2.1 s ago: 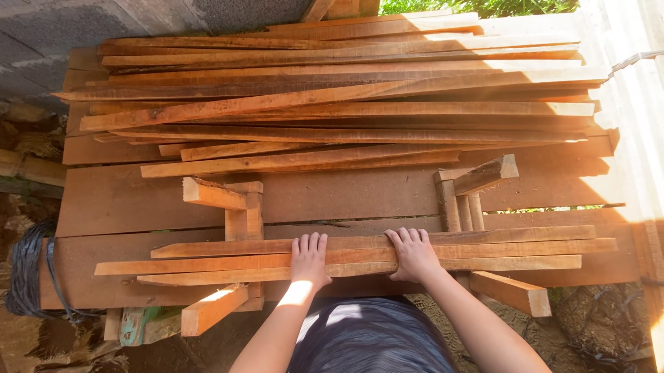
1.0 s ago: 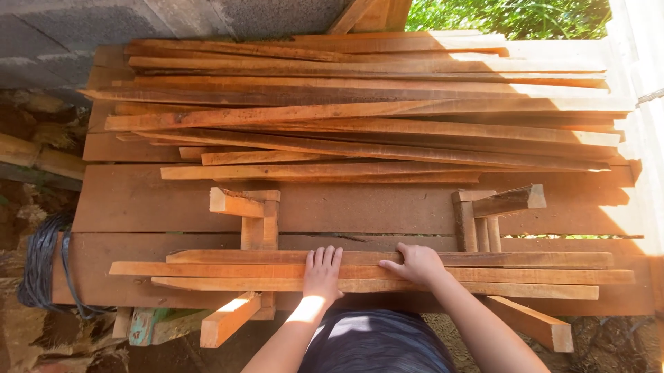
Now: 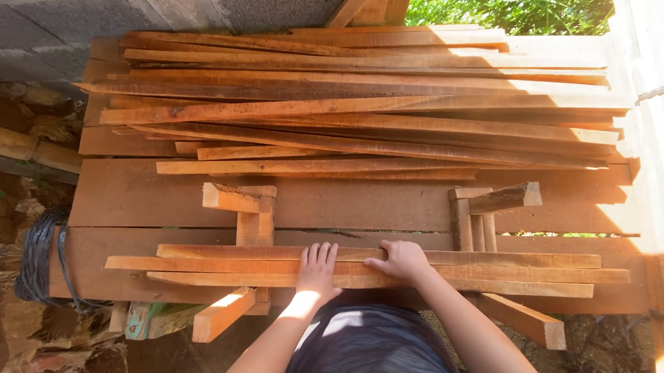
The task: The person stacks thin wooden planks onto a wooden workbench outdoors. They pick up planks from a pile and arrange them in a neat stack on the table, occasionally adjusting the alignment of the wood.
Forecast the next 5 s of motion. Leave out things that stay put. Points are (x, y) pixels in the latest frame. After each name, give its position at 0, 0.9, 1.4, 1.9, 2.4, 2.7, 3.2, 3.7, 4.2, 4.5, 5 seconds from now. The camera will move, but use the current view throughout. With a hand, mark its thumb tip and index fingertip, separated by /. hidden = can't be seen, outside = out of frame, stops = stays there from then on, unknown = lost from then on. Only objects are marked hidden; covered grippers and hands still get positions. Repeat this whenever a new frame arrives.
short wooden plank with tapered end: (379, 255) (386, 267) (383, 261) stops
long orange plank with dark knot: (363, 105) (363, 105) (363, 105) (364, 127) (376, 134) (369, 247) (375, 266) (381, 290) (383, 290) (383, 290) (389, 290)
left hand: (339, 291)/(333, 245) (348, 299)/(333, 249) (331, 208)/(320, 186) (308, 143)/(304, 123) (311, 157)/(311, 126) (332, 257)/(333, 230) (337, 272)/(332, 250) (342, 299)/(336, 277) (334, 298)/(333, 278) (326, 297)/(329, 278) (329, 296)/(332, 276)
right hand: (367, 263)/(391, 257) (367, 269)/(391, 260) (382, 200)/(393, 183) (405, 137)/(410, 115) (449, 150)/(467, 109) (400, 261)/(410, 225) (381, 276)/(386, 257) (386, 301)/(388, 279) (382, 298)/(383, 278) stops

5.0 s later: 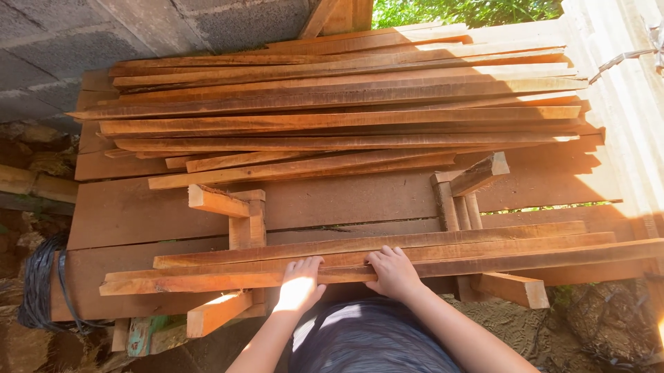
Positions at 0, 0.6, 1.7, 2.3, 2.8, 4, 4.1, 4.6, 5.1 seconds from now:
long orange plank with dark knot: (376, 273) (374, 274) (367, 272) (365, 250) (360, 242) (360, 213) stops
long light orange plank: (340, 119) (340, 119) (340, 119) (340, 119) (340, 119) (330, 127) (333, 131) (352, 132) (347, 215)
left hand: (320, 285)/(321, 265) (346, 282)/(325, 276) (349, 292)/(341, 253) (333, 267)/(333, 244) (329, 258)/(329, 239) (294, 144)/(286, 127) (291, 150)/(284, 129) (282, 151)/(279, 140) (318, 225)/(298, 228)
right hand: (369, 280)/(368, 262) (354, 275)/(370, 272) (367, 285)/(367, 264) (364, 263)/(363, 243) (367, 254)/(364, 236) (377, 144)/(380, 120) (381, 145)/(382, 126) (402, 148)/(401, 127) (391, 220)/(409, 202)

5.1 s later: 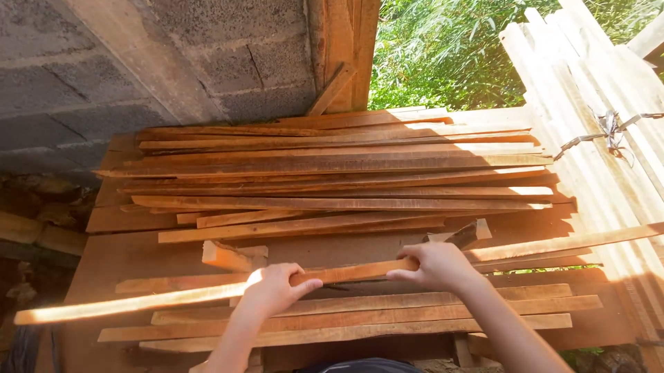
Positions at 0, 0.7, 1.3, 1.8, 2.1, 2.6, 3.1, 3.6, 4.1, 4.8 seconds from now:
long light orange plank: (348, 274) (356, 314) (360, 330) (360, 329) (366, 326) (363, 327) (359, 327) (360, 328) (364, 333) (364, 333)
left hand: (321, 282)/(301, 284) (328, 329)/(313, 314) (324, 343)/(317, 326) (315, 341)/(316, 325) (325, 342)/(317, 321) (324, 342)/(324, 321) (328, 342)/(326, 321) (338, 337)/(331, 326) (326, 256)/(326, 249) (302, 194)/(293, 175)
right hand: (387, 278)/(404, 261) (385, 321)/(393, 301) (388, 339)/(393, 317) (390, 337)/(391, 317) (378, 337)/(390, 314) (385, 336)/(384, 314) (367, 337)/(374, 316) (346, 302)/(362, 297) (358, 236)/(362, 220) (366, 178)/(376, 156)

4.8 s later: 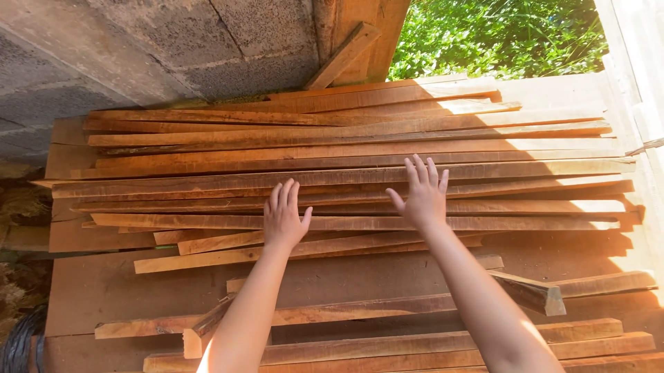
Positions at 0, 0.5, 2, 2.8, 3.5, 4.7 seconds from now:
long dark brown plank: (342, 177) (350, 190) (375, 365) (373, 356) (374, 356) (377, 351)
left hand: (310, 210)/(299, 186) (311, 208)/(297, 186) outside/(324, 353) outside/(325, 345) outside/(330, 341) outside/(331, 325)
right hand: (390, 191)/(403, 164) (397, 205)/(402, 176) (416, 367)/(434, 342) (406, 365)/(415, 344) (384, 367)/(400, 343) (388, 367)/(391, 349)

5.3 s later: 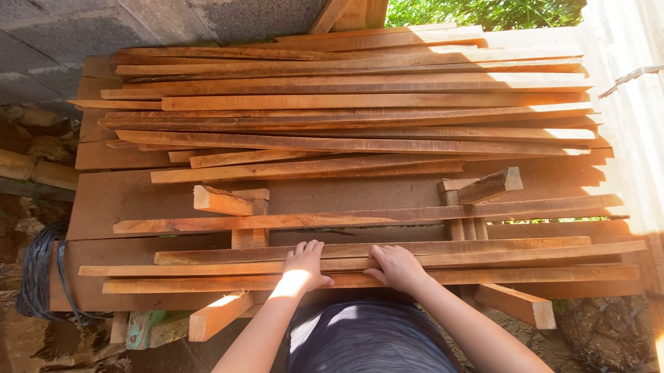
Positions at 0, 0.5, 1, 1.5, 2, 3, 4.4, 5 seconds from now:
long orange plank with dark knot: (368, 218) (368, 218) (368, 218) (368, 218) (360, 217) (364, 252) stops
left hand: (332, 284)/(321, 245) (332, 283)/(321, 244) (345, 294)/(340, 252) (347, 291)/(345, 259) (330, 239)/(324, 215) (334, 275)/(324, 246) (330, 271)/(327, 243) (329, 270)/(325, 241)
right hand: (370, 274)/(376, 259) (363, 270)/(371, 259) (364, 257)/(370, 244) (351, 253)/(380, 257) (371, 229)/(373, 206) (370, 258)/(372, 244) (362, 264)/(365, 243) (357, 260)/(360, 241)

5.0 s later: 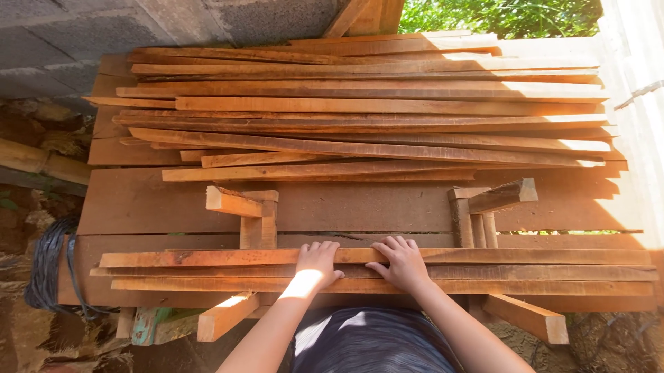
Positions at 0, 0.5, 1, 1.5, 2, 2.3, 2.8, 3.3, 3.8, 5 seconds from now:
brown plank with slanted end: (363, 150) (363, 150) (363, 150) (363, 150) (363, 150) (363, 150) (363, 150) (363, 150) (354, 156) (367, 169)
left hand: (340, 274)/(336, 245) (340, 276)/(335, 246) (339, 276)/(334, 250) (341, 275)/(331, 248) (351, 301)/(338, 244) (342, 293)/(339, 245) (341, 294)/(339, 246) (340, 222)/(331, 210) (321, 163)/(311, 147) (332, 181)/(323, 157)
right hand: (369, 265)/(372, 246) (370, 258)/(373, 244) (370, 264)/(377, 250) (366, 260)/(369, 247) (356, 254)/(375, 255) (348, 260)/(378, 259) (347, 262)/(381, 261) (361, 223)/(371, 212) (386, 167)/(394, 147) (422, 177)/(429, 151)

